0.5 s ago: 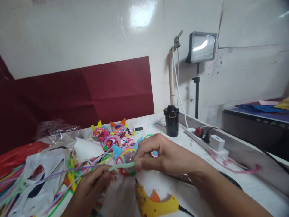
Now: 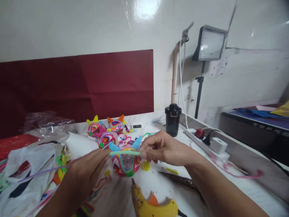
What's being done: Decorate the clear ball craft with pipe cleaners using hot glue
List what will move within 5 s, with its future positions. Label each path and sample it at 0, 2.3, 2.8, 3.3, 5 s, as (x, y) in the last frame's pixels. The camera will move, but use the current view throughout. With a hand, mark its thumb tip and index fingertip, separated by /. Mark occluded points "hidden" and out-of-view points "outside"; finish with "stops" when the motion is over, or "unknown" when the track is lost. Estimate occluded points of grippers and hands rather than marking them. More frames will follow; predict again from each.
light green pipe cleaner: (126, 153) (114, 194) hidden hidden (115, 216)
red pipe cleaner: (175, 167) (175, 167) (173, 166) (159, 153) (145, 150)
left hand: (105, 162)/(110, 154) (90, 176)/(97, 171) unknown
right hand: (141, 157)/(142, 160) (162, 158)/(163, 153) (161, 158)/(161, 154) (163, 152)/(163, 151) (152, 138)/(154, 143)

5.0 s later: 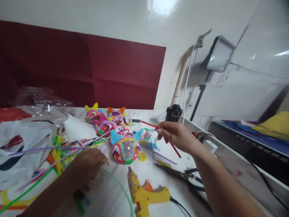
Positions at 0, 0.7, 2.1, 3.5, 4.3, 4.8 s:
red pipe cleaner: (165, 134) (128, 153) (133, 153) (152, 129) (170, 119) (168, 117)
left hand: (105, 159)/(104, 164) (117, 161)/(113, 174) (115, 161)/(112, 162) (107, 151)/(106, 154) (107, 151)/(105, 153) (105, 151)/(104, 152)
right hand: (157, 130)/(157, 135) (136, 152)/(134, 159) (146, 159)/(147, 160) (149, 129)/(151, 139) (160, 122)/(163, 126) (163, 121)/(162, 121)

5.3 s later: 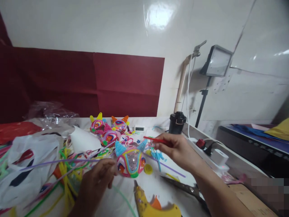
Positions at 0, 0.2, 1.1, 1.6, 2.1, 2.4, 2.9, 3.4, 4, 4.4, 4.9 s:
red pipe cleaner: (162, 141) (142, 164) (150, 161) (144, 146) (143, 148) (144, 148) (146, 147) (146, 146) (149, 146) (149, 143) (148, 143)
left hand: (114, 166)/(113, 166) (126, 171)/(126, 171) (137, 157)/(137, 158) (134, 147)/(134, 147) (136, 149)/(135, 148) (136, 150)/(135, 148) (137, 147)/(135, 143) (136, 147)/(135, 145) (134, 147)/(133, 147) (134, 145)/(135, 144) (137, 145)/(137, 146)
right hand: (153, 145)/(152, 148) (141, 171)/(134, 172) (142, 171)/(129, 151) (136, 154)/(129, 144) (139, 155)/(130, 144) (138, 156)/(130, 144) (139, 154)/(132, 140) (140, 154)/(132, 140) (141, 151)/(133, 145) (142, 147)/(134, 142) (140, 147)/(133, 142)

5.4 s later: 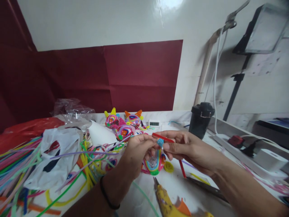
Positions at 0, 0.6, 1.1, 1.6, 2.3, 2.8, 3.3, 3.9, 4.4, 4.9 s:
red pipe cleaner: (171, 141) (179, 138) (190, 134) (188, 129) (181, 134) (164, 147) (167, 147) (175, 137) (171, 139) (173, 141)
clear ball craft with blue horns: (153, 160) (153, 160) (153, 160) (153, 160) (148, 156) (150, 156) (149, 154) (152, 139) (150, 141) (151, 144)
left hand: (157, 143)/(156, 145) (157, 142)/(155, 144) (149, 140)/(149, 139) (138, 128)/(142, 139) (137, 164)/(129, 148) (147, 173)/(142, 152) (146, 169)/(142, 154) (145, 143)/(143, 138) (139, 144)/(139, 142) (138, 147)/(136, 143)
right hand: (161, 149)/(151, 139) (170, 145)/(157, 136) (178, 142)/(166, 132) (175, 132)/(177, 141) (170, 136)/(176, 141) (162, 153)/(168, 156) (164, 155)/(167, 156) (164, 140)/(168, 144) (160, 138)/(163, 145) (162, 146)/(166, 149)

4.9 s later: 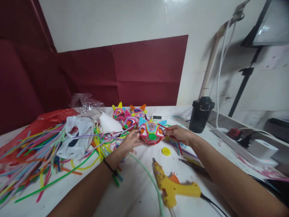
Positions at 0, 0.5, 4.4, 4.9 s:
red pipe cleaner: (171, 129) (169, 133) (160, 126) (165, 123)
right hand: (161, 132)/(165, 136) (161, 138)/(166, 142) (160, 131)/(161, 133) (163, 128)/(164, 130)

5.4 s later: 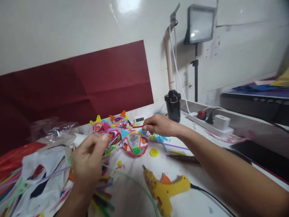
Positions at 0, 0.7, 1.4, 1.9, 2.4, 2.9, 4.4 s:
red pipe cleaner: (142, 127) (133, 138) (136, 135) (137, 129) (135, 124) (135, 127) (133, 134)
left hand: (102, 139)/(103, 150) (127, 142)/(131, 141) (132, 143)/(131, 137) (119, 137)/(119, 138) (119, 144)/(116, 154) (119, 145)/(116, 155) (119, 147)/(118, 144)
right hand: (144, 128)/(147, 134) (136, 138)/(136, 142) (139, 132)/(139, 133) (139, 126)/(143, 129) (137, 125)/(140, 126) (136, 129)/(141, 129) (134, 138)/(138, 140)

